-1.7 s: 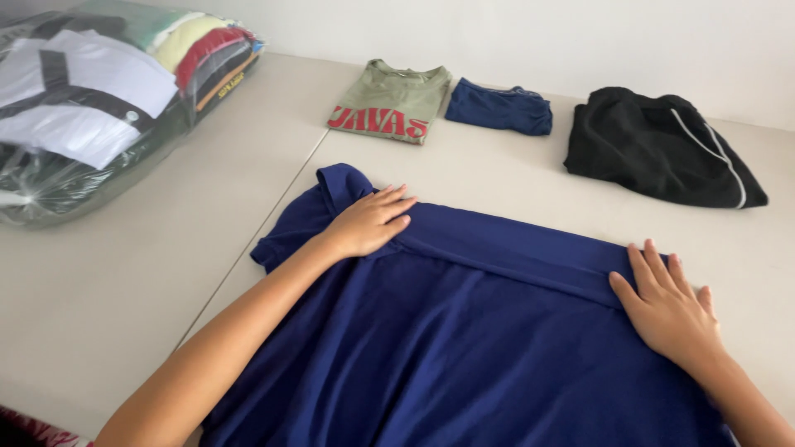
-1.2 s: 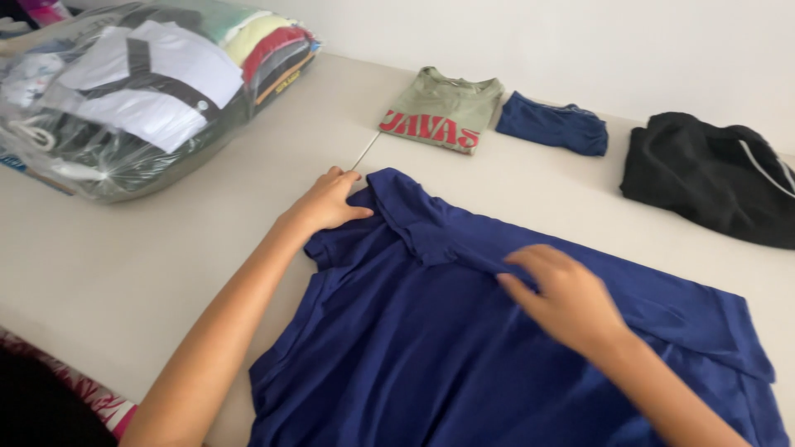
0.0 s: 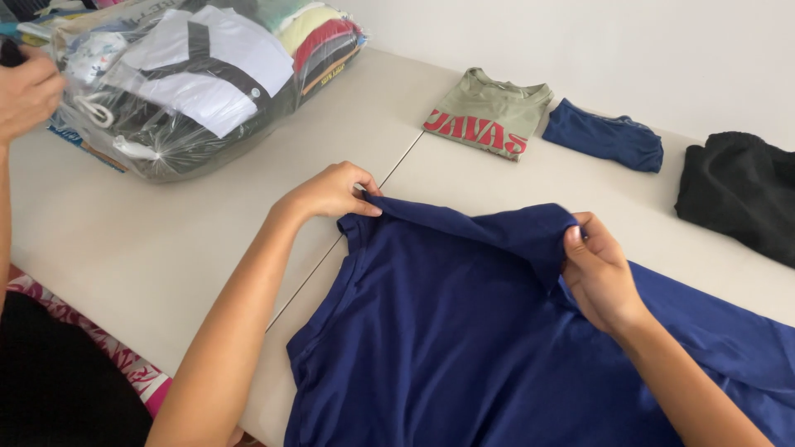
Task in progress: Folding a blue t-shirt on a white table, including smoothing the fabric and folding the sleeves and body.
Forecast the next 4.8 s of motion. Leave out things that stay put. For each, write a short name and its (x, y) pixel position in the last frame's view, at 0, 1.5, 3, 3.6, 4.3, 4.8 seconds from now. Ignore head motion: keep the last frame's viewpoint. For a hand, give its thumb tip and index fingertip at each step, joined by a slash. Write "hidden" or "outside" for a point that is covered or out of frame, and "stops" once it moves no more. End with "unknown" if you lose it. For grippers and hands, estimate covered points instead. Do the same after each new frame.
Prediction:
royal blue t-shirt: (509, 354) (530, 368) (541, 377) (537, 379) (525, 377) (524, 374)
left hand: (379, 219)/(378, 201) (431, 242)/(429, 225) (406, 227)/(411, 234) (360, 208)/(390, 214) (377, 212)/(396, 206) (389, 199)/(392, 187)
right hand: (571, 229)/(559, 228) (501, 357)/(505, 316) (740, 336)/(756, 335) outside (791, 354)/outside (783, 320)/outside

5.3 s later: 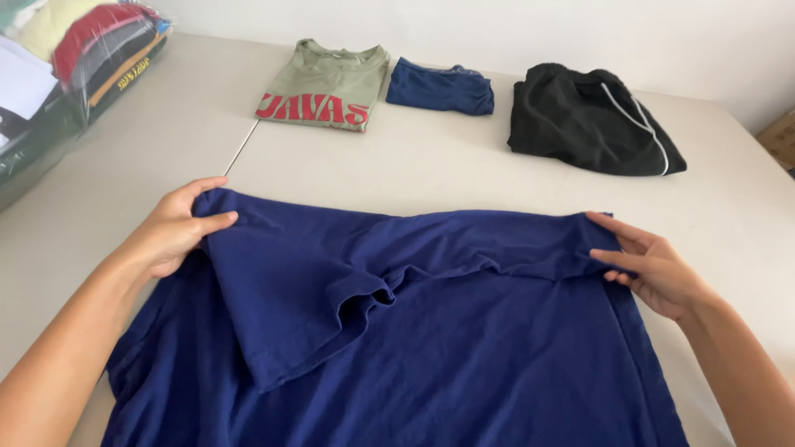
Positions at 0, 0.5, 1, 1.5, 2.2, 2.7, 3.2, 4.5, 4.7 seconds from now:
royal blue t-shirt: (404, 341) (392, 337) (392, 338) (403, 333) (401, 335) (448, 336) (450, 323) (437, 335) (441, 334)
left hand: (236, 218)/(230, 180) (224, 198)/(216, 168) (217, 197)/(218, 178) (133, 182)/(143, 169) (218, 178)/(217, 163) (289, 151)/(293, 136) (269, 145)/(270, 139) (273, 239)/(290, 227) (290, 253)/(307, 237)
right hand: (598, 256)/(589, 216) (622, 285)/(611, 235) (614, 249)/(612, 229) (594, 267)/(591, 230) (600, 287)/(610, 240) (724, 294)/(723, 251) (639, 288)/(664, 245) (661, 286)/(664, 264) (658, 291)/(662, 267)

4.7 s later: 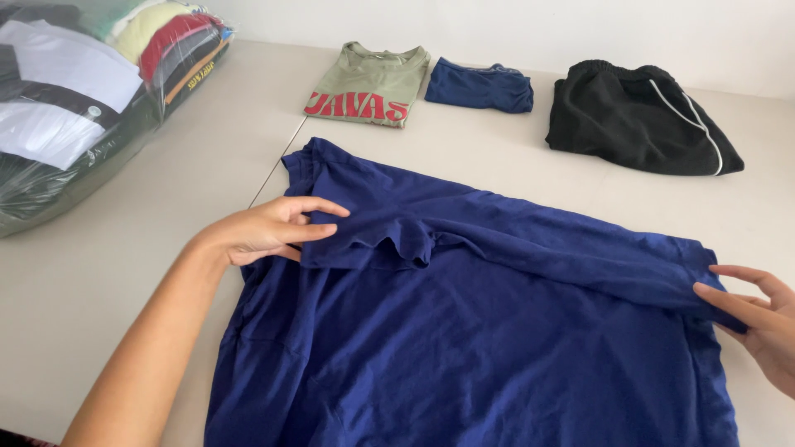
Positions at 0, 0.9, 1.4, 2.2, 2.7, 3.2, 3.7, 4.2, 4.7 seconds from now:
royal blue t-shirt: (472, 320) (474, 333) (471, 335) (490, 352) (493, 358) (487, 361) (490, 365) (488, 367) (487, 357)
left hand: (335, 233)/(349, 221) (295, 436)/(324, 445) unknown
right hand: (704, 292)/(710, 268) (683, 310)/(702, 274) outside (704, 270)/(748, 259) (699, 296)/(721, 266) (728, 287)/(724, 274) (715, 308)/(692, 278) (744, 292)/(714, 258) (702, 289)/(682, 254)

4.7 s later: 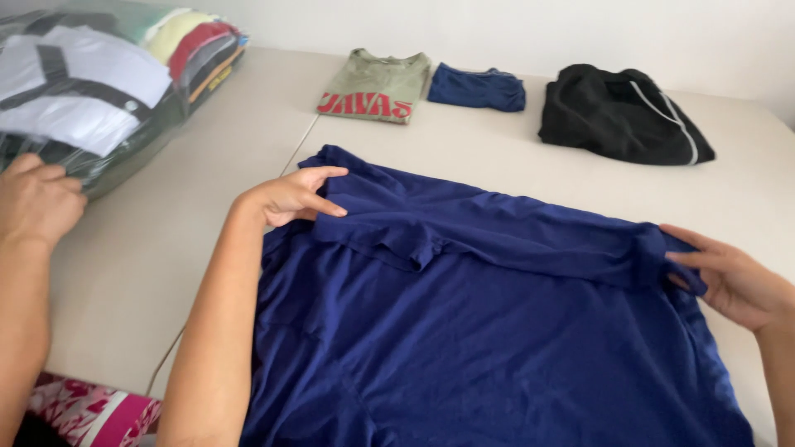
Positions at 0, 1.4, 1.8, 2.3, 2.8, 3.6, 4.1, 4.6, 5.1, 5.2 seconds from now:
royal blue t-shirt: (484, 320) (484, 312) (485, 311) (487, 313) (483, 316) (488, 321) (485, 311) (483, 292) stops
left hand: (342, 214)/(350, 172) (342, 217)/(357, 183) (325, 156)/(306, 155) (322, 175)/(327, 151) (325, 161)/(313, 146) (379, 284)/(371, 261) (342, 165)/(343, 165) (323, 156)/(319, 160) (435, 137)/(433, 131) (517, 153)/(531, 156)
right hand: (673, 258)/(656, 229) (671, 258)/(674, 225) (667, 252)/(667, 224) (657, 285)/(668, 231) (671, 275)/(666, 233) (669, 285)/(674, 238) (676, 225)/(686, 238) (711, 238)/(718, 244) (735, 223)/(732, 253) (725, 234)/(720, 258)

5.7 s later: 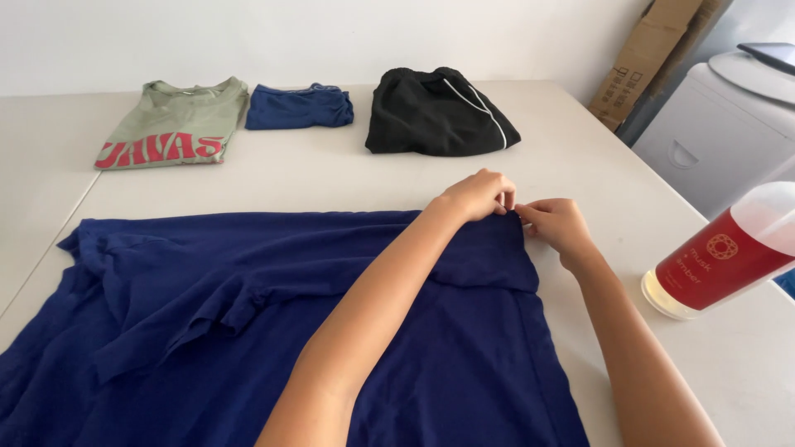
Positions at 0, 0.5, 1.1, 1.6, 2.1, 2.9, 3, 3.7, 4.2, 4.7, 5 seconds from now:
royal blue t-shirt: (304, 335) (307, 328) (304, 332) (301, 337) (297, 352) (294, 365) (297, 361) (297, 358) (308, 356) (316, 354) (321, 344)
left hand: (502, 213)/(509, 209) (514, 206)/(521, 201) (508, 203)/(510, 203) (511, 210)/(512, 211) (483, 202)/(509, 190) (232, 293)/(226, 279) (246, 369)/(226, 321) (160, 330)/(205, 316) (193, 262)/(203, 240) (199, 236)/(175, 221) (242, 223)/(234, 222)
right hand: (514, 207)/(518, 214) (513, 203)/(510, 207) (503, 218)/(519, 214) (512, 267)/(530, 241) (514, 200)/(549, 192) (436, 280)/(433, 246) (436, 306)/(430, 274) (500, 299)/(489, 292) (413, 238)/(412, 217) (485, 208)/(489, 212) (507, 210)/(510, 209)

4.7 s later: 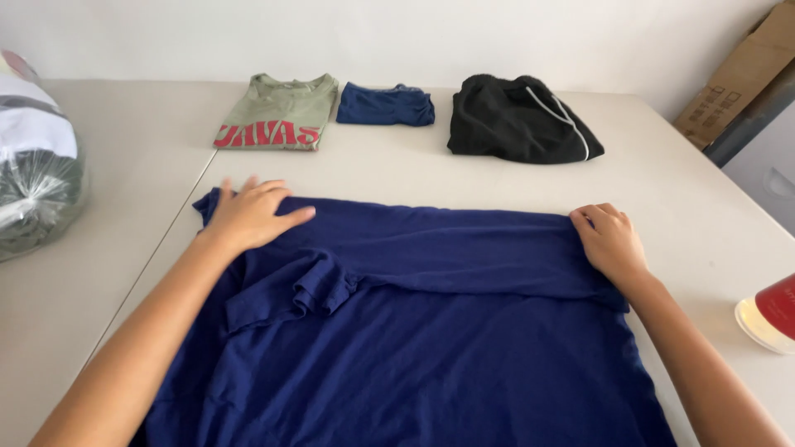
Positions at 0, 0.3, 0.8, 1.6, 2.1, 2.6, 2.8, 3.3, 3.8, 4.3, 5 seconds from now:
royal blue t-shirt: (397, 329) (403, 321) (407, 308) (407, 308) (407, 308) (407, 308) (399, 306) (414, 307) (422, 326) (422, 326) (416, 305)
left hand: (318, 209)/(292, 195) (339, 204)/(332, 202) (408, 207)/(414, 202) (478, 238)/(483, 218) (471, 243)/(479, 205) (523, 272)/(538, 246) (548, 248)/(552, 219) (599, 299)/(606, 239) (567, 266)/(582, 258) (335, 224)/(348, 203) (216, 186)/(221, 180)
right hand: (570, 213)/(572, 217) (590, 218)/(592, 217) (530, 214)/(534, 200) (497, 236)/(487, 214) (565, 228)/(565, 216) (590, 233)/(619, 230) (585, 256)/(623, 252) (619, 271)/(632, 268) (630, 223)/(650, 221) (530, 248)/(522, 216) (527, 242)/(526, 210)

